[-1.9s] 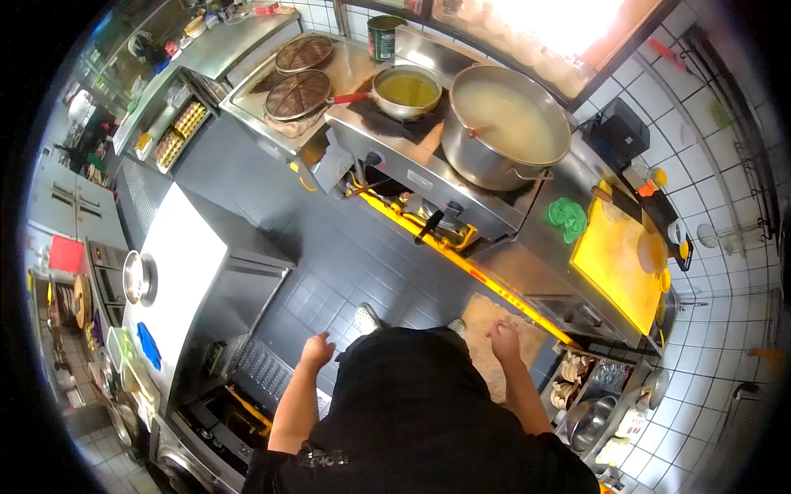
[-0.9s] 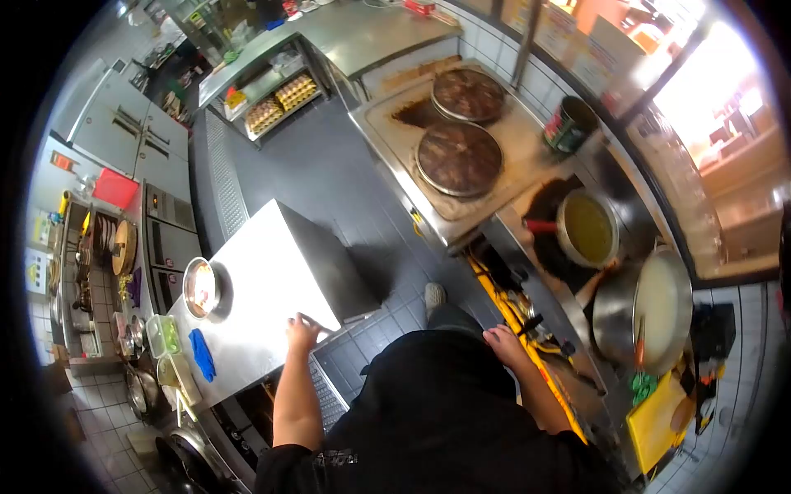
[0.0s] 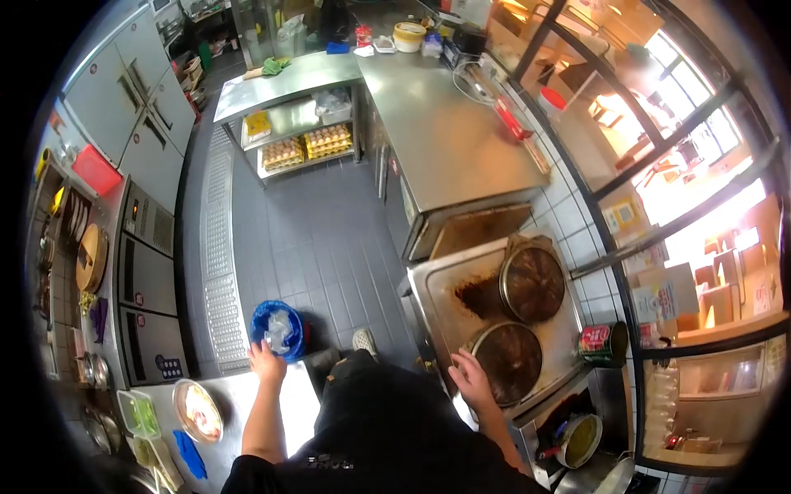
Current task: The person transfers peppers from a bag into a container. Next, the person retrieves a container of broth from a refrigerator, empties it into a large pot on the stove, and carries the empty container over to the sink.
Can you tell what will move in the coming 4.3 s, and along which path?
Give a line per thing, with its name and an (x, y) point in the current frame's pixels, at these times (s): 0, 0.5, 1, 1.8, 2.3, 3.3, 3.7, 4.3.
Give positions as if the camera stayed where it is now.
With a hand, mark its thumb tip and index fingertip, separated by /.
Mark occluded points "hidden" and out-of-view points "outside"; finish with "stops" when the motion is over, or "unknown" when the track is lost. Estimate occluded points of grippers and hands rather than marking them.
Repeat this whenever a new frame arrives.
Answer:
left hand: (277, 358)/(262, 342) (258, 350)/(256, 354) (255, 301)/(259, 308) (162, 250)/(163, 256) (155, 203)/(155, 208) (155, 129)/(155, 131) (161, 138)/(161, 142) (211, 74)/(211, 77)
right hand: (451, 370)/(455, 356) (363, 247)/(369, 232) (299, 140)/(300, 129) (200, 129)/(205, 121) (206, 106)/(214, 99) (201, 77)/(209, 73) (210, 72)/(218, 69) (228, 70)/(235, 72)

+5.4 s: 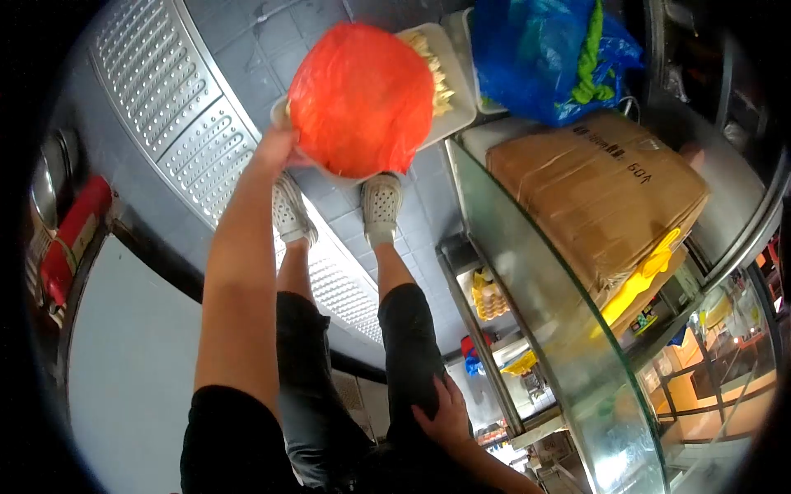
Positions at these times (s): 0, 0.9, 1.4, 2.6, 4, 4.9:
white tray with red plastic bag: (368, 101) outside stops
blue plastic bag of green peppers: (550, 56) (550, 56) (550, 72) (331, 105) (292, 282) outside
white plastic tray: (465, 59) (465, 59) (480, 89) hidden hidden hidden
left hand: (298, 131)/(304, 123) (312, 6)/(307, 0) (471, 39)/(465, 40) (232, 120)/(241, 118) (217, 316)/(213, 295) outside
right hand: (415, 408)/(438, 379) (421, 405)/(444, 376) (425, 404)/(448, 374) (495, 129)/(475, 128) unknown

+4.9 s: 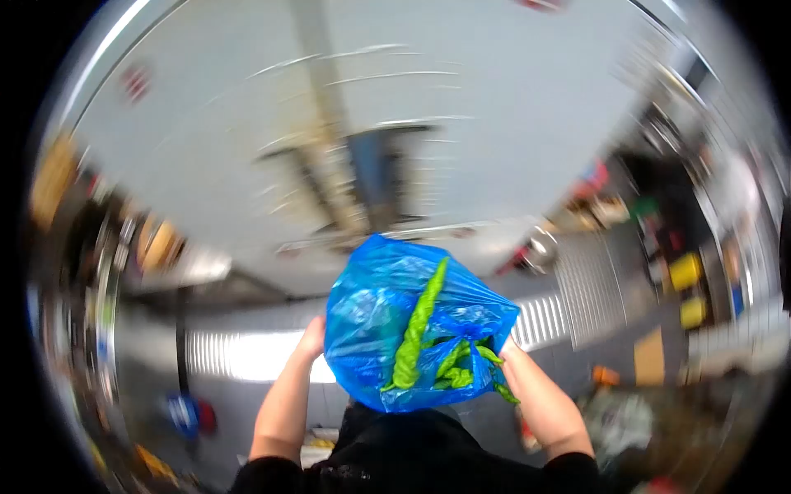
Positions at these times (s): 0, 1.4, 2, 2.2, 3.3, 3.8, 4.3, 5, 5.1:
blue plastic bag of green peppers: (414, 324) (386, 339) (391, 310) (410, 294) (435, 252) stops
white plastic tray: hidden hidden (404, 391) (422, 370) hidden (373, 296) (373, 296) hidden hidden
purple cloth: hidden (235, 231) (235, 231) (235, 231) (235, 231) (235, 231) (215, 211) (253, 169) (259, 164)
left hand: (344, 323)/(348, 318) (344, 368)/(345, 363) (363, 364)/(366, 361) (391, 351)/(398, 352) (256, 290)/(236, 280) (234, 232)/(230, 218) (205, 205)/(208, 195) (282, 92)/(282, 83) (289, 96)/(290, 89)

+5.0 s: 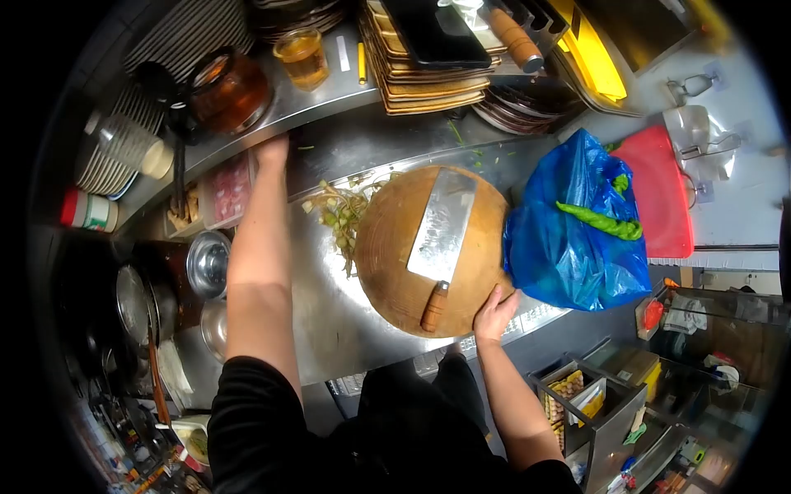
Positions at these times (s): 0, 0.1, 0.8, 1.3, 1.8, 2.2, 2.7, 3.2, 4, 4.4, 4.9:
purple cloth: (311, 237) (315, 225) (350, 140) (480, 140) (365, 172) (317, 140) (296, 140) stops
pile of vegetable scraps: (341, 215) (341, 215) (341, 215) (341, 215) (341, 215) (341, 215) (347, 230) (339, 238) (302, 293) stops
left hand: (277, 115)/(270, 104) (286, 116)/(280, 107) (337, 145)/(343, 124) (465, 139)/(482, 135) (348, 173)/(360, 166) (307, 139)/(296, 128) (386, 181)/(398, 169) (352, 223)/(364, 207) (323, 195)/(322, 185) (311, 212)/(312, 199) (264, 237)/(259, 231)

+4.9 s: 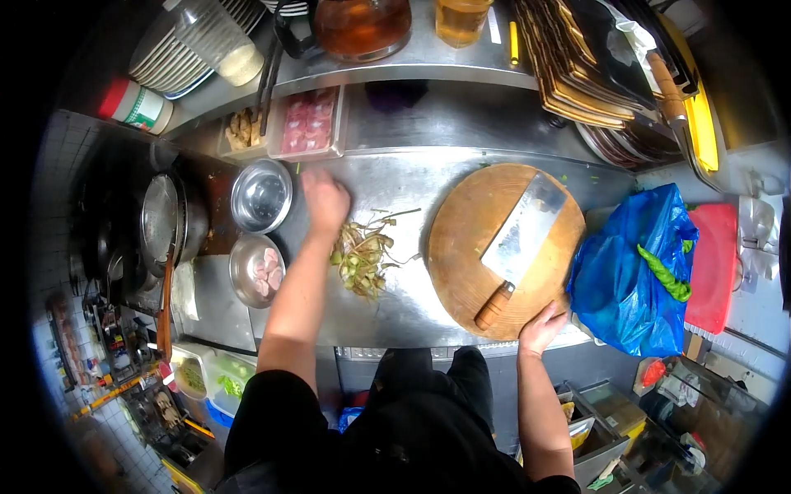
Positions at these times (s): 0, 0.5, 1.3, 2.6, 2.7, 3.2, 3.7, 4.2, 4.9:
pile of vegetable scraps: (363, 253) (368, 265) (359, 262) (359, 262) (359, 262) (359, 262) (359, 262) (362, 266) (374, 292)
left hand: (334, 182)/(330, 175) (379, 209)/(362, 200) (406, 422)/(384, 409) (396, 470)/(382, 464) (392, 470)/(379, 464) (366, 459)/(355, 450) (330, 414)/(319, 397) (316, 292)/(316, 274) (362, 281)/(361, 256)
right hand: (555, 302)/(566, 302) (554, 302)/(565, 302) (551, 297)/(557, 304) (550, 307)/(557, 309) (550, 307)/(558, 310) (550, 303)/(559, 305) (453, 383)/(466, 371) (374, 239)/(376, 222) (372, 271)/(380, 251)

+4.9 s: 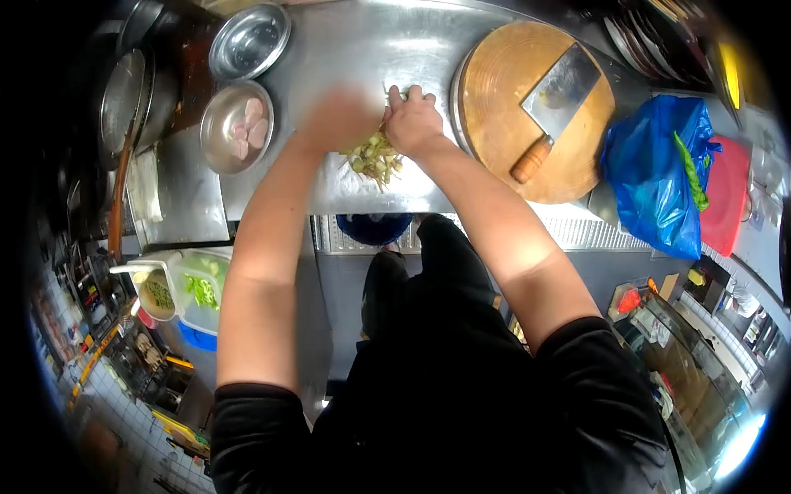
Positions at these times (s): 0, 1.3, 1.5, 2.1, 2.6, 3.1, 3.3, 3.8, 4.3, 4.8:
pile of vegetable scraps: (374, 153) (366, 245) stops
left hand: (376, 119)/(376, 92) (328, 293)/(318, 286) (333, 324)/(326, 323) (408, 357)/(405, 355) (414, 376)/(414, 375) (419, 378)/(421, 377) (414, 379)/(416, 377) (427, 357)/(424, 354) (436, 350)/(433, 350) (431, 357)/(430, 354)
right hand: (388, 109)/(397, 91) (478, 265)/(476, 247) (523, 225)/(531, 201) (536, 213)/(536, 200) (534, 214)/(533, 201) (420, 173)/(420, 154) (424, 136)/(418, 110) (440, 127)/(433, 103) (429, 117)/(426, 97) (384, 82)/(392, 73)

